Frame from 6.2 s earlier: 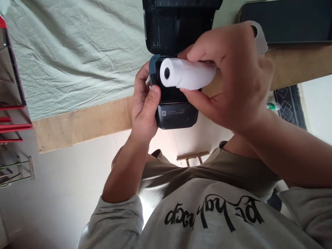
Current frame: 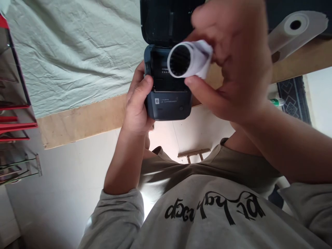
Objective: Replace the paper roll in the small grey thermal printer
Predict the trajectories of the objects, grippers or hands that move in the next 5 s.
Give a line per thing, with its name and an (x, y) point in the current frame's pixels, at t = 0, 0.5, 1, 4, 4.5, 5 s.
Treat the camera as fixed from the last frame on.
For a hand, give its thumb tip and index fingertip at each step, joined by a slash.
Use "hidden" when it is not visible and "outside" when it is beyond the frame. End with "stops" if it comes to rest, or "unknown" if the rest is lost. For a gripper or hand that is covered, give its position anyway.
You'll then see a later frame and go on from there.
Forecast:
small grey thermal printer: (169, 77) (166, 79) (168, 77) (169, 86) (167, 82) (172, 80)
thin paper roll with wide black core: (190, 59) (169, 78) (172, 83) (174, 108) (168, 102) (175, 79)
left hand: (147, 69)/(156, 61) (144, 78)/(157, 64) (165, 97)/(163, 67) unknown
right hand: (188, 80)/(186, 38) (177, 88)/(169, 86) (204, 66)/outside (179, 93)/(181, 46) (177, 99)/(186, 29) (179, 68)/(177, 61)

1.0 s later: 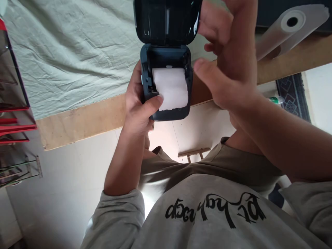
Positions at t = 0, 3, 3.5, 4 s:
small grey thermal printer: (166, 76) (167, 85) (165, 81) (170, 79)
thin paper roll with wide black core: (170, 82) (172, 107) (167, 101) (173, 78)
right hand: (202, 65)/outside (177, 92)/(179, 45) (175, 98)/(183, 28) (177, 67)/(175, 60)

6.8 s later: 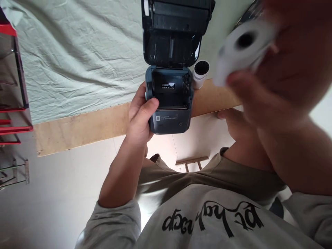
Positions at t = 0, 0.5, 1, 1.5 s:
white paper roll with narrow core: (242, 52) (178, 89) (172, 100) hidden
left hand: (150, 93)/(161, 81) (157, 101)/(164, 89) (165, 120)/(153, 71) (167, 121)/(151, 70)
right hand: (241, 79)/outside (183, 95)/(181, 93) (181, 120)/(179, 112) (205, 90)/(211, 93)

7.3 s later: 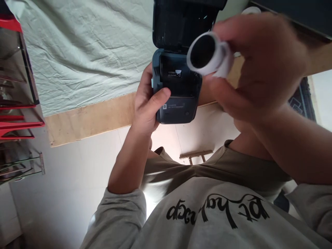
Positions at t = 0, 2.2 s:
thin paper roll with wide black core: (210, 56) (176, 111)
left hand: (164, 87)/(167, 66) (169, 98)/(163, 63)
right hand: (213, 84)/(213, 38) (273, 41)/outside

